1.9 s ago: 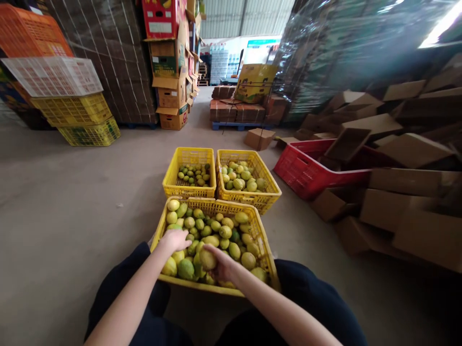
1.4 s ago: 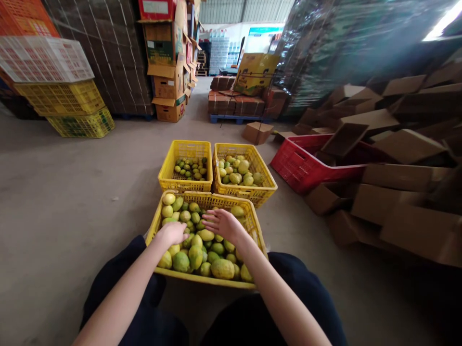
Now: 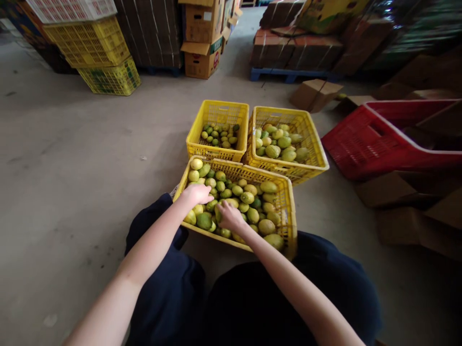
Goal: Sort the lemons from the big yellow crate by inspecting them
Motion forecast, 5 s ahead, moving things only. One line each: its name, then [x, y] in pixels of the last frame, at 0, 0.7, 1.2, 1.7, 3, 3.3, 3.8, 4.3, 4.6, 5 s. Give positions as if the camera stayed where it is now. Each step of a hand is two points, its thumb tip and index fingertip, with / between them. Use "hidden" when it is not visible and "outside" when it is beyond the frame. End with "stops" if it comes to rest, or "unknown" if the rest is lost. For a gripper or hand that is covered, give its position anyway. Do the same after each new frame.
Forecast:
large green-yellow lemon: [219, 212] [357, 196] [416, 211] [395, 207] [279, 198] [277, 197] [267, 193] [245, 195] stops
oval pale yellow-green lemon: [232, 203] [232, 203] [232, 203] hidden [244, 194] [239, 197] [222, 188] [219, 188] [218, 188] [216, 186]
left hand: [212, 198]/[208, 192] [221, 213]/[218, 209] [244, 213]/[238, 206] unknown
right hand: [221, 222]/[216, 207] [369, 170]/[341, 171] [412, 179]/[372, 179] [390, 177]/[356, 178] [274, 180]/[271, 181] [274, 178]/[269, 179] [266, 177]/[260, 179] [244, 184]/[234, 185] stops

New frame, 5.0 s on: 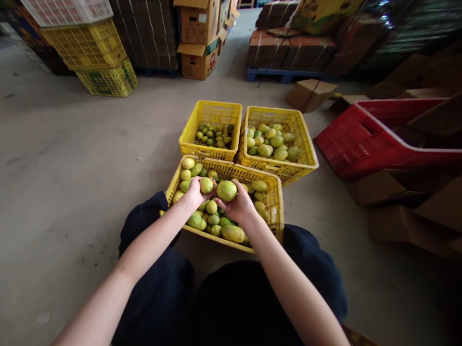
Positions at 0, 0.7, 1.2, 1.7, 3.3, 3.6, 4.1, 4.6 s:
large green-yellow lemon: [227, 190] [232, 188] [254, 170] hidden hidden [226, 189] [232, 188] [234, 187]
oval pale yellow-green lemon: [206, 185] [210, 180] [219, 165] [225, 167] [207, 182] [207, 180] stops
left hand: [206, 175]/[209, 174] [207, 172]/[213, 171] [231, 176]/[221, 155] [226, 174]/[219, 159] [203, 163]/[211, 173] [200, 164]/[207, 168] [203, 165]/[204, 170] [209, 163]/[210, 170]
right hand: [230, 181]/[221, 182] [235, 179]/[226, 178] [239, 175]/[261, 160] unknown

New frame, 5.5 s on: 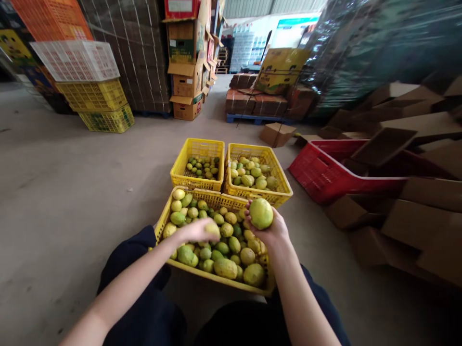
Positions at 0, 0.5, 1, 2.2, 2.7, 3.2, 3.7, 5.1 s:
large green-yellow lemon: [261, 213] [229, 219] hidden hidden hidden hidden hidden hidden
medium yellow lemon: hidden hidden hidden [201, 237] [197, 221] [243, 204] [245, 205] [226, 214]
large yellow pointed lemon: hidden [168, 249] [168, 249] [168, 249] [168, 249] [168, 249] [170, 249] [197, 210]
left hand: [215, 235]/[211, 221] [192, 203]/[187, 190] [193, 205]/[193, 200] [191, 227]/[189, 222] [189, 226]/[187, 220] unknown
right hand: [262, 205]/[253, 197] [231, 209]/[224, 210] unknown

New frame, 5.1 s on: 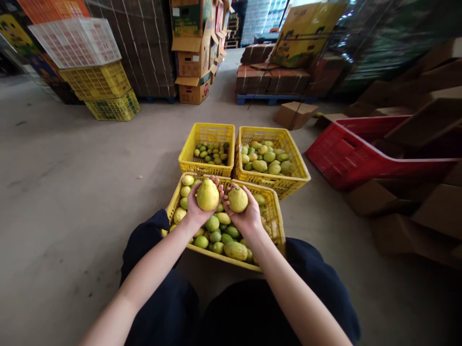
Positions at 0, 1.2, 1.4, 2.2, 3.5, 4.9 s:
medium yellow lemon: [238, 199] [211, 192] [203, 188] [207, 195] [207, 190] [210, 200]
large yellow pointed lemon: [207, 195] [203, 215] [209, 214] [226, 197] [223, 200] [225, 207]
right hand: [239, 186]/[235, 184] [195, 225]/[196, 200] [199, 225]/[204, 198] [211, 205]/[222, 191] [223, 193]/[226, 185] [227, 195]/[220, 197]

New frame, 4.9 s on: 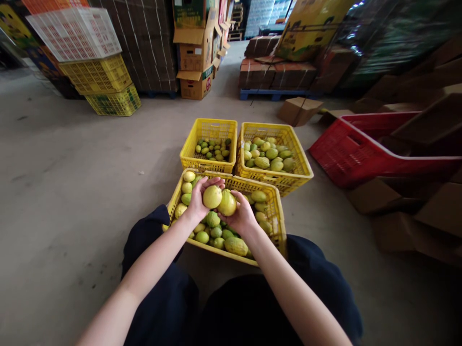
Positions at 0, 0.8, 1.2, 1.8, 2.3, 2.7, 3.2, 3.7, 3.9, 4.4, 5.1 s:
large yellow pointed lemon: [227, 203] [227, 200] [235, 197] [240, 195] [239, 198] [238, 198] [237, 199] [236, 199] [236, 199] [236, 200] [231, 210]
left hand: [207, 178]/[216, 178] [205, 181]/[212, 179] [209, 182]/[220, 188] [205, 182]/[214, 181] [210, 181]/[219, 187] [208, 179]/[217, 184] [208, 176]/[213, 179] [208, 178]/[210, 180] [208, 179]/[211, 181] [206, 175]/[213, 184] [211, 187]/[217, 203]
right hand: [229, 192]/[222, 193] [229, 189]/[224, 190] [238, 183]/[233, 184] [245, 181]/[236, 184] [241, 183]/[236, 188] [241, 184]/[235, 187] [239, 184]/[233, 188] [238, 184]/[232, 188] [238, 184]/[232, 188] [238, 184]/[233, 188] [229, 197]/[223, 200]

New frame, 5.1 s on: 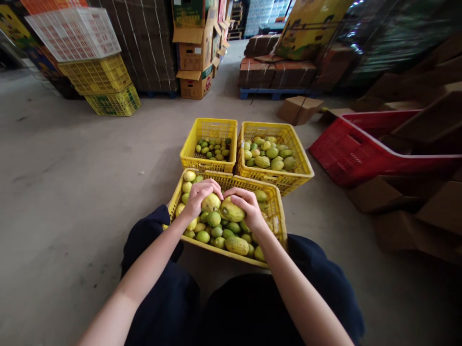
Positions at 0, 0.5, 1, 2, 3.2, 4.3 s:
medium yellow lemon: [211, 203] [209, 189] [209, 190] [206, 189] [217, 267] hidden
large yellow pointed lemon: [232, 210] [233, 193] [232, 189] [232, 199] [263, 193] [216, 237]
left hand: [212, 186]/[218, 202] [205, 180]/[213, 180] [204, 185]/[213, 182] [202, 175]/[208, 178] [222, 222]/[229, 225] [197, 183]/[198, 177]
right hand: [229, 196]/[223, 200] [238, 181]/[228, 182] [240, 184]/[227, 183] [233, 182]/[230, 186] [270, 185]/[262, 179] [217, 215]/[218, 216]

